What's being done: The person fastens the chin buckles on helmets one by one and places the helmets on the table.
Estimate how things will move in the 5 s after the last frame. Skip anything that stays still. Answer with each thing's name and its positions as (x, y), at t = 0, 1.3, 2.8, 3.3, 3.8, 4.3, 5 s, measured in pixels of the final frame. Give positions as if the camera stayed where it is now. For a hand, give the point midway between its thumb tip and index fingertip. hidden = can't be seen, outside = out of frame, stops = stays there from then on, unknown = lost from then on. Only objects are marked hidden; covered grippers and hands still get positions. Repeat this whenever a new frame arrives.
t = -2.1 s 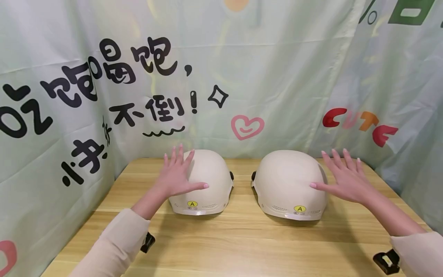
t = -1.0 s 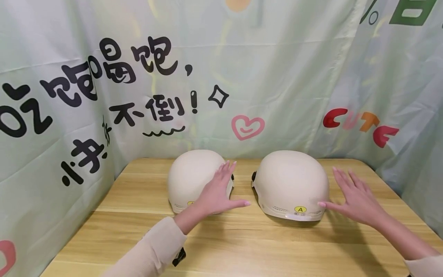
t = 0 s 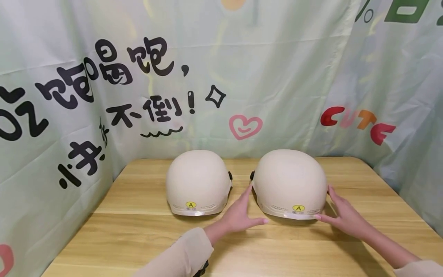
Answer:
cream helmet with chin strap: (289, 184) (290, 183) (289, 169) (288, 162) (288, 157) (287, 160) (285, 160)
left hand: (264, 202) (267, 199) (268, 184) (269, 182) (266, 171) (265, 165) (262, 164)
right hand: (327, 200) (321, 202) (328, 184) (326, 168) (325, 158) stops

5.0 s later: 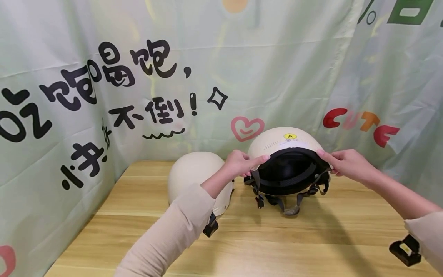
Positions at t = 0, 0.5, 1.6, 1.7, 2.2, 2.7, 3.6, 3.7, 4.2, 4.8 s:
cream helmet with chin strap: (287, 162) (290, 161) (287, 162) (287, 163) (288, 172) (289, 173) (289, 179) stops
right hand: (327, 163) (324, 164) (317, 172) (317, 172) (314, 177) (318, 174) (324, 170) (324, 170) (321, 171) (326, 172)

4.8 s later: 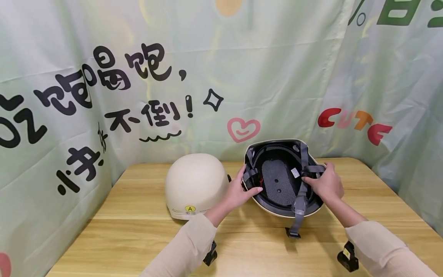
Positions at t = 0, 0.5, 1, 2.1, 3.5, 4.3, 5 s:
right hand: (321, 171) (316, 170) (312, 172) (314, 164) (311, 158) stops

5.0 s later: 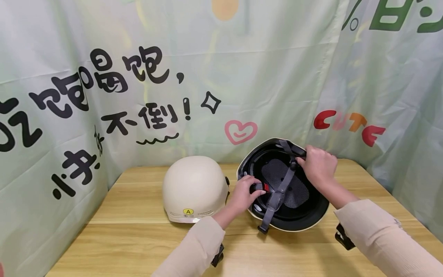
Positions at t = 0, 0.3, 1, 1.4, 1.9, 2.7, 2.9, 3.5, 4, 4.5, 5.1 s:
cream helmet with chin strap: (284, 185) (284, 184) (285, 184) (282, 182) (279, 181) stops
left hand: (267, 188) (265, 182) (262, 169) (261, 163) (262, 154) (256, 149) (255, 149) (254, 150) (253, 150) (253, 152) (253, 154)
right hand: (308, 160) (309, 159) (309, 162) (310, 165) (309, 171) (306, 172) (309, 168) (296, 161) (274, 174) (263, 184) (260, 188)

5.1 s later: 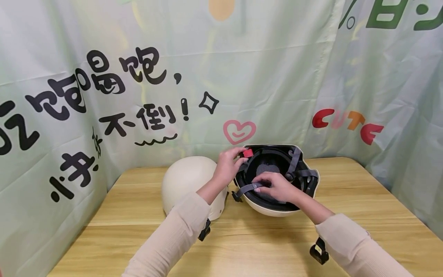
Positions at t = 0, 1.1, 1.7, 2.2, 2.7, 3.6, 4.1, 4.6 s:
left hand: (251, 154) (250, 155) (249, 156) (250, 156) (252, 159) (253, 161) stops
right hand: (258, 188) (254, 191) (254, 189) (259, 187) (269, 179) (273, 167) stops

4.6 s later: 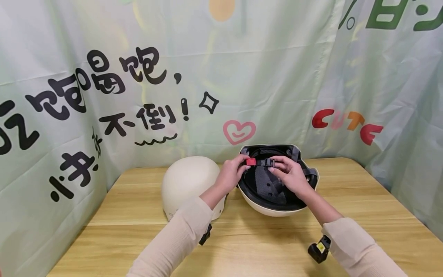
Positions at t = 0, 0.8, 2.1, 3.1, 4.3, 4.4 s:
left hand: (254, 162) (256, 164) (259, 171) stops
right hand: (274, 165) (273, 165) (271, 172) (272, 173) (268, 175) (268, 175)

